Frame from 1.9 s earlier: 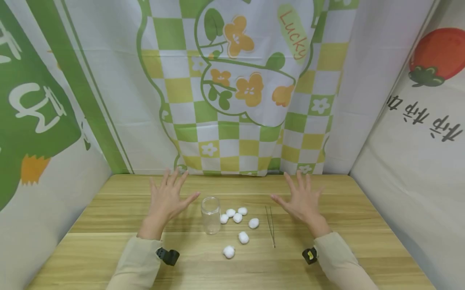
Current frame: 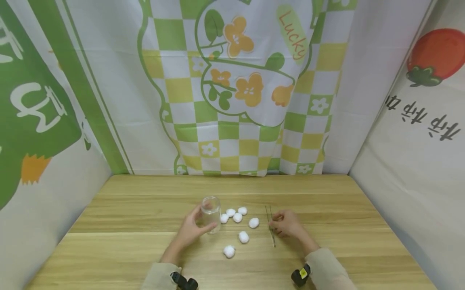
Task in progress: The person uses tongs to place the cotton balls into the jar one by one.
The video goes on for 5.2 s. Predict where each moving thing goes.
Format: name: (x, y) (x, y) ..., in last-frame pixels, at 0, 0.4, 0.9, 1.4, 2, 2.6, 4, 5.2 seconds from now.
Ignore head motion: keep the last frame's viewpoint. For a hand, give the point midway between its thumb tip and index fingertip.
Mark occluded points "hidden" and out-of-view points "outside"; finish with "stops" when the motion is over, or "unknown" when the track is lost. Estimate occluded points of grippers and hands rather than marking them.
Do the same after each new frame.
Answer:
metal tongs: (271, 226) (271, 226) (271, 226) (273, 224) (274, 216) (270, 212) (269, 224) (269, 216)

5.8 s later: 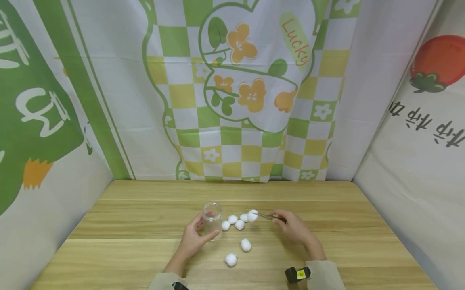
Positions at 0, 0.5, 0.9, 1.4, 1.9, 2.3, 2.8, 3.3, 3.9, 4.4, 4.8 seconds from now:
metal tongs: (270, 217) (264, 211) (257, 210) (249, 209) (243, 208) (237, 209) (231, 213) (231, 213) (231, 215) (235, 212) (240, 211)
white cotton ball: (253, 216) (246, 208) (239, 209) (231, 207) (224, 206) (219, 207) (214, 210) (214, 211) (215, 212) (214, 231) (214, 231)
right hand: (264, 216) (258, 211) (253, 210) (245, 209) (239, 208) (233, 210) (228, 212) (229, 213) (230, 215) (233, 212) (236, 210)

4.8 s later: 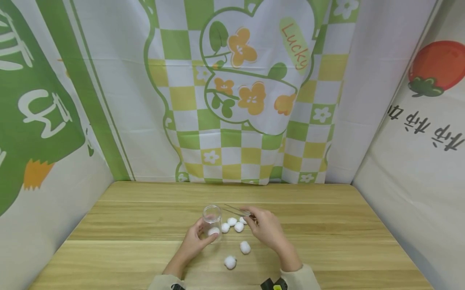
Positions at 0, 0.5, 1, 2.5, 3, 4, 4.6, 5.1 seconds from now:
metal tongs: (240, 213) (245, 211) (248, 210) (254, 217) (256, 219) (257, 222) stops
right hand: (236, 212) (240, 210) (243, 211) (249, 216) (251, 218) (251, 222) (251, 223) (252, 225)

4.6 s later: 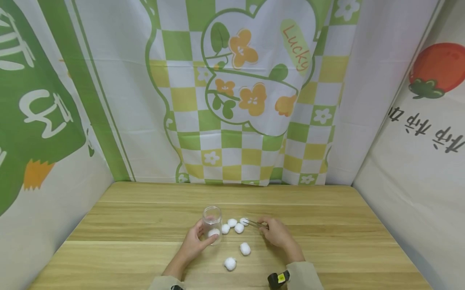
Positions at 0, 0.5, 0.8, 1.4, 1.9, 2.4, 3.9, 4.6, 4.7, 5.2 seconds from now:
metal tongs: (257, 224) (258, 225) (258, 224) (258, 223) (257, 221) (257, 217) (248, 211) (239, 213) (237, 214) (230, 218)
white cotton ball: (244, 222) (245, 222) (244, 222) (244, 221) (244, 217) (243, 213) (232, 206) (223, 208) (221, 209) (214, 213)
right hand: (251, 225) (252, 227) (253, 226) (252, 223) (253, 221) (252, 218) (244, 212) (236, 214) (234, 215) (227, 219)

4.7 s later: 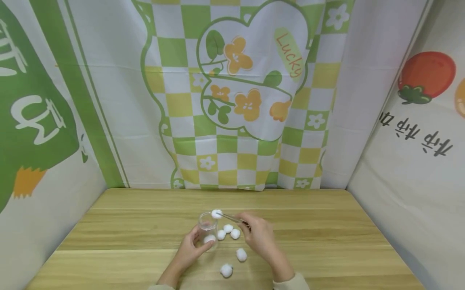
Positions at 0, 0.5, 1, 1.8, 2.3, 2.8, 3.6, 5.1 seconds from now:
metal tongs: (233, 219) (226, 223) (225, 225) (231, 223) (235, 225) (238, 224) (251, 237) (256, 249)
white cotton ball: (217, 214) (210, 218) (209, 222) (212, 218) (210, 239) stops
right hand: (230, 220) (223, 224) (222, 226) (229, 223) (232, 225) (235, 225) (247, 236) (252, 249)

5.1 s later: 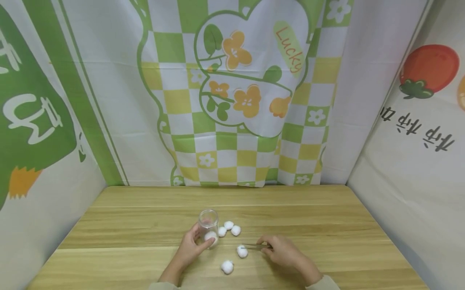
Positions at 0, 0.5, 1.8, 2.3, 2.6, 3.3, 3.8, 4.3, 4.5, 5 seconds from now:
metal tongs: (256, 246) (256, 249) (252, 236) (250, 229) (249, 224) (243, 215) (237, 215) (231, 216) (230, 215) (226, 219)
white cotton ball: (243, 251) (241, 252) (237, 239) (235, 230) (233, 224) (227, 214) (220, 214) (215, 213) (213, 212) (210, 216)
right hand: (252, 246) (252, 249) (247, 234) (246, 228) (244, 224) (239, 216) (233, 216) (228, 217) (227, 217) (223, 220)

